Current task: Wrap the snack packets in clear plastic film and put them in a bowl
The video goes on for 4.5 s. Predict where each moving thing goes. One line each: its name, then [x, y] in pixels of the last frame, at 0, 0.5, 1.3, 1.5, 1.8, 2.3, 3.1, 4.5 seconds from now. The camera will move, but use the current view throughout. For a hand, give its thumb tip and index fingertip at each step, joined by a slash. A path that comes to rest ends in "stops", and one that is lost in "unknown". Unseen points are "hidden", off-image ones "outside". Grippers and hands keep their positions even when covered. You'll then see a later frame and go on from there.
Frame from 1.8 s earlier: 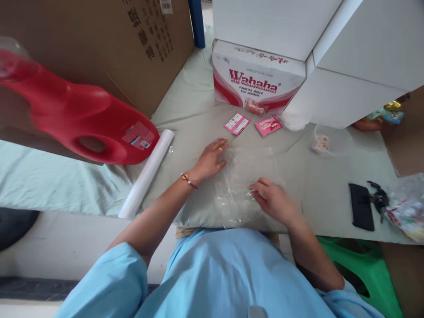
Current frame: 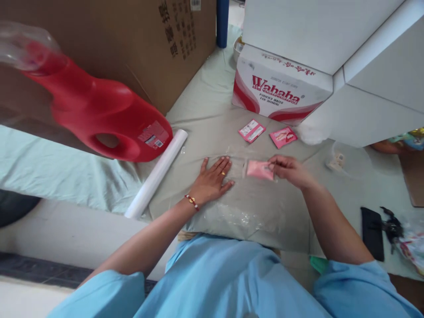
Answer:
clear plastic film sheet: [244, 193] [244, 193] [244, 193] [244, 193] [251, 182] [251, 174] [254, 184] [254, 184]
small pale pink snack packet: [260, 170] [248, 181] [252, 185] [252, 185] [252, 185] [252, 185] [251, 184] [252, 182]
left hand: [232, 182]/[233, 162] [232, 181]/[234, 162] [224, 184]/[225, 166] [218, 216]/[222, 203] [214, 194]/[215, 196] [213, 169]/[218, 164] [234, 192]/[242, 193] [253, 201]/[257, 185]
right hand: [268, 163]/[267, 166] [252, 186]/[245, 176] [261, 211]/[257, 200] [267, 231]/[263, 221] [275, 210]/[269, 211] [280, 162]/[276, 159] [253, 194]/[241, 188] [273, 187]/[272, 188]

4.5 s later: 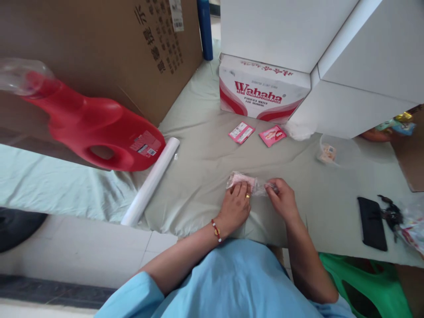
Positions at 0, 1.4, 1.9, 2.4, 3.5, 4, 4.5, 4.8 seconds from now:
clear plastic film sheet: [246, 184] [244, 191] [294, 168] [328, 153] [334, 158] [341, 158] stops
small pale pink snack packet: [242, 181] [243, 191] [294, 168] [328, 153] [334, 158] [341, 158] stops
clear plastic film sheet: hidden hidden hidden hidden hidden hidden [304, 126] [267, 177]
left hand: [247, 200]/[250, 185] [239, 200]/[238, 195] [193, 207]/[194, 204] [198, 210]/[203, 208] [198, 212]/[204, 207] [198, 212]/[204, 208] [198, 213]/[203, 209] [205, 203]/[208, 201]
right hand: [265, 185]/[264, 186] [250, 190]/[249, 183] unknown

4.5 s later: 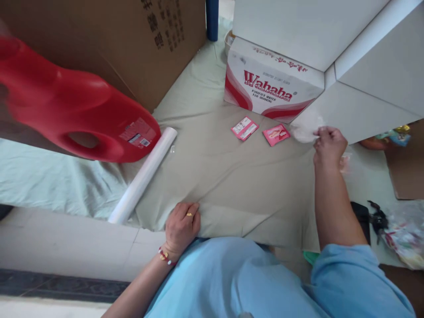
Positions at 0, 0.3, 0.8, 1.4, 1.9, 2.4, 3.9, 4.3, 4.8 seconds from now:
clear plastic film sheet: [310, 129] [271, 179] [257, 187] [257, 189] [257, 193] [250, 202] [240, 188] [240, 187] [244, 188]
left hand: [195, 211]/[201, 208] [204, 203]/[207, 200] [262, 198]/[253, 180] [239, 187]/[233, 183] [248, 199]/[241, 186] [231, 185]/[222, 182] [214, 199]/[214, 196] [219, 200]/[212, 203] [209, 197]/[201, 197]
right hand: [320, 129]/[313, 129] [282, 187]/[280, 187] [282, 209]/[277, 212] [291, 214]/[293, 208] [273, 196]/[271, 198] [286, 205]/[283, 211] [271, 210]/[266, 206] [245, 215]/[238, 209] [253, 207]/[245, 200]

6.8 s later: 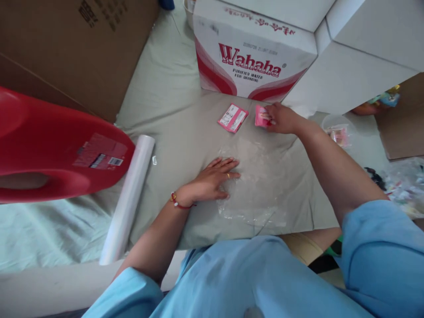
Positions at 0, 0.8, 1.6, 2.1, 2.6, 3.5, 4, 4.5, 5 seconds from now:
bright pink snack packet: [233, 118] [233, 118] [243, 126] [269, 136] [294, 140] [249, 177] [254, 176] [238, 183] [252, 183]
bright pink snack packet: [264, 117] [242, 114] [240, 115] [271, 130] [296, 136] [252, 179] [257, 180] [242, 187] [256, 188]
left hand: [228, 197]/[241, 177] [230, 194]/[240, 176] [229, 194]/[240, 175] [228, 194]/[239, 173] [234, 185]/[240, 169] [231, 190]/[240, 167] [226, 189]/[233, 171] [203, 207]/[216, 198] [199, 219]/[213, 210]
right hand: [268, 128]/[262, 115] [249, 113]/[248, 116] [241, 124]/[245, 113] [265, 137]/[275, 123] [282, 150]/[293, 129] [253, 186]/[251, 166] [257, 185]/[250, 167] [244, 189]/[235, 173] [258, 200]/[257, 177]

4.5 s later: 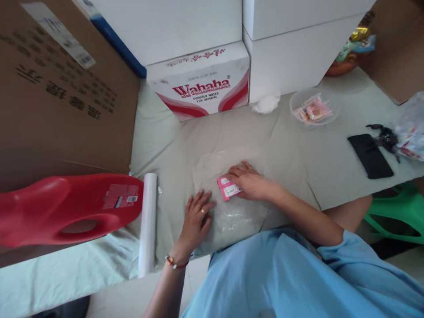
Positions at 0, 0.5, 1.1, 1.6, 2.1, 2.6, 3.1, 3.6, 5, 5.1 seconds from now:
clear plastic film sheet: [231, 190] [231, 190] [228, 182] [228, 176] [228, 176] [223, 176] [224, 176] [229, 182] [235, 183] [235, 184]
bright pink snack packet: [229, 186] [235, 183] [233, 181] [233, 181] [234, 181] [234, 180] [233, 179] [229, 178] [233, 181] [234, 182]
bright pink snack packet: [231, 189] [237, 187] [235, 186] [235, 186] [236, 185] [239, 185] [238, 183] [234, 181] [232, 187] [233, 188]
left hand: [206, 216]/[216, 205] [204, 228]/[213, 216] [200, 209]/[200, 212] [200, 188]/[199, 197] [189, 206]/[185, 203] [234, 188]/[237, 180] [234, 187]/[236, 179] [234, 190]/[236, 184] [214, 188]/[206, 186] [209, 193]/[203, 192]
right hand: [236, 191]/[223, 178] [246, 197]/[238, 176] [267, 187]/[265, 189] [260, 167]/[261, 168] [235, 176]/[233, 171] [233, 166]/[233, 168] [226, 157]/[224, 158] [238, 185]/[232, 186] [244, 201]/[231, 194] [243, 201]/[231, 194]

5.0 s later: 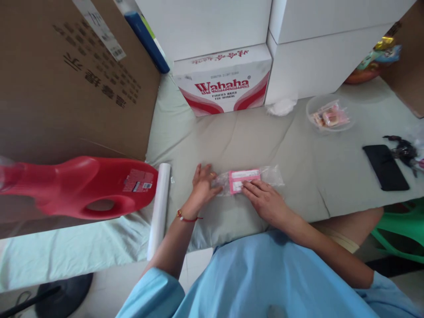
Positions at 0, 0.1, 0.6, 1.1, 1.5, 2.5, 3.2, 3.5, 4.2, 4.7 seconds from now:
clear plastic film sheet: [246, 180] [247, 181] [237, 183] [230, 185] [235, 187] [239, 177] [246, 178] [246, 175] [248, 181] [249, 181]
bright pink snack packet: [244, 178] [244, 179] [242, 180] [241, 182] [244, 184] [245, 189] [248, 187] [246, 186] [249, 185] [240, 183]
bright pink snack packet: [242, 185] [243, 185] [245, 184] [245, 186] [250, 188] [256, 175] [252, 135] stops
left hand: [224, 184]/[216, 181] [219, 187]/[213, 187] [207, 181]/[205, 186] [204, 184]/[205, 188] [205, 185]/[207, 186] [235, 197]/[239, 191] [235, 185]/[238, 182] [232, 177]/[233, 172] [242, 192]/[249, 185] [240, 192]/[246, 189]
right hand: [252, 199]/[240, 191] [251, 199]/[240, 191] [268, 185]/[264, 188] [251, 174]/[251, 173] [260, 178]/[260, 178] [260, 172]/[265, 175] [249, 152]/[247, 150] [257, 180]/[255, 177] [245, 161]/[246, 156] [246, 191]/[246, 194]

